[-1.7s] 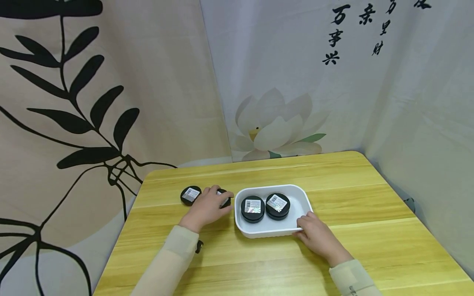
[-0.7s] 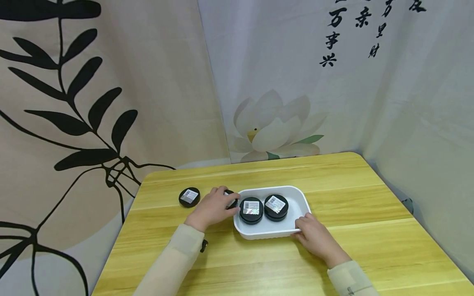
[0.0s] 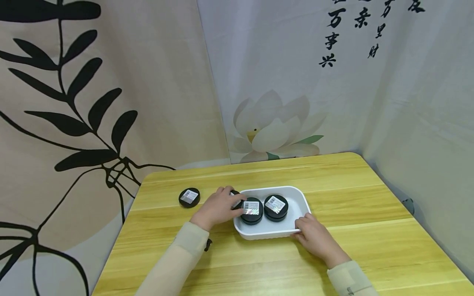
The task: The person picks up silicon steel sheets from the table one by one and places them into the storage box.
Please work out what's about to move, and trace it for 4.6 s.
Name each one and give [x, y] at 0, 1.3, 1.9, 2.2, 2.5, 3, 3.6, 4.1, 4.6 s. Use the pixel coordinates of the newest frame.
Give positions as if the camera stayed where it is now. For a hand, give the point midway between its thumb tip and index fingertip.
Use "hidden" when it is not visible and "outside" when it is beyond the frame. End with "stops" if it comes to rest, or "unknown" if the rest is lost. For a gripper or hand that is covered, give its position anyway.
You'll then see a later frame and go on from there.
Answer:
round black steel sheet with white label: [236, 199] [248, 200] [252, 199] [255, 199] [258, 198] [263, 197] [267, 198] [273, 198] [276, 199]
left hand: [241, 205] [254, 208] [257, 206] [261, 207] [264, 206] [269, 206] [273, 206] [279, 207] [282, 209]

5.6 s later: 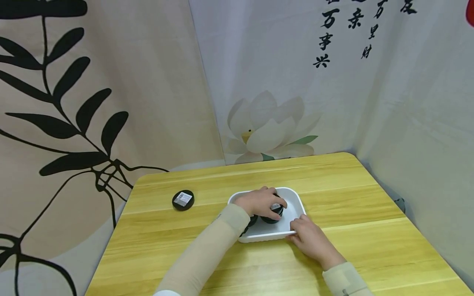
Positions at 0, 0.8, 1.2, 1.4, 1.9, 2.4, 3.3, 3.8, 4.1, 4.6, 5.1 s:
left hand: [279, 214] [279, 214] [279, 214] [280, 214] [280, 214] [279, 215] [280, 213] [276, 211] [273, 211] [270, 210] [265, 208]

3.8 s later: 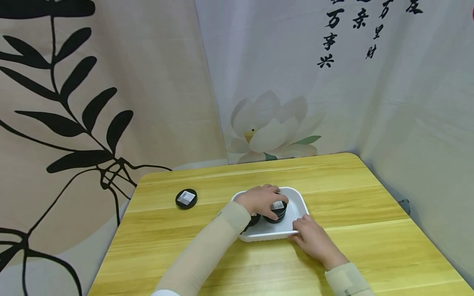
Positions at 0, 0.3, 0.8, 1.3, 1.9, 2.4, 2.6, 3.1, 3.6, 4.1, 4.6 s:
left hand: [278, 211] [276, 210] [273, 210] [268, 207] [262, 205] [255, 200] [251, 200] [243, 201] [236, 203] [233, 204] [228, 204]

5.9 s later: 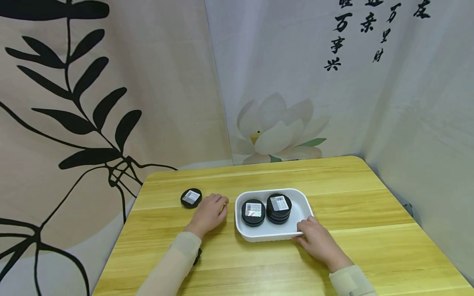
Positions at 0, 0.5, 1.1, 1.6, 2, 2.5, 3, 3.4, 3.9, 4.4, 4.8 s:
left hand: [223, 204] [219, 203] [212, 202] [205, 199] [201, 197] stops

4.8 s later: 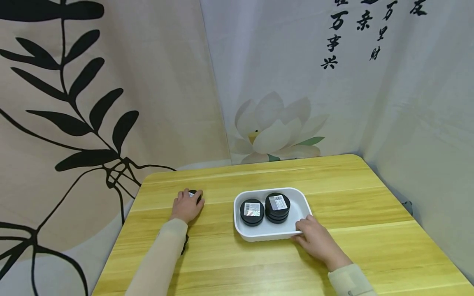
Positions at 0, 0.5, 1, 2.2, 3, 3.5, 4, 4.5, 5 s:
round black steel sheet with white label: [192, 197] [194, 198] [200, 198] [213, 199] [221, 197] [224, 194] [229, 192] [239, 196] [245, 197]
left hand: [199, 195] [201, 196] [207, 197] [220, 199] [228, 198] [231, 194] [235, 193] [246, 199] [252, 202]

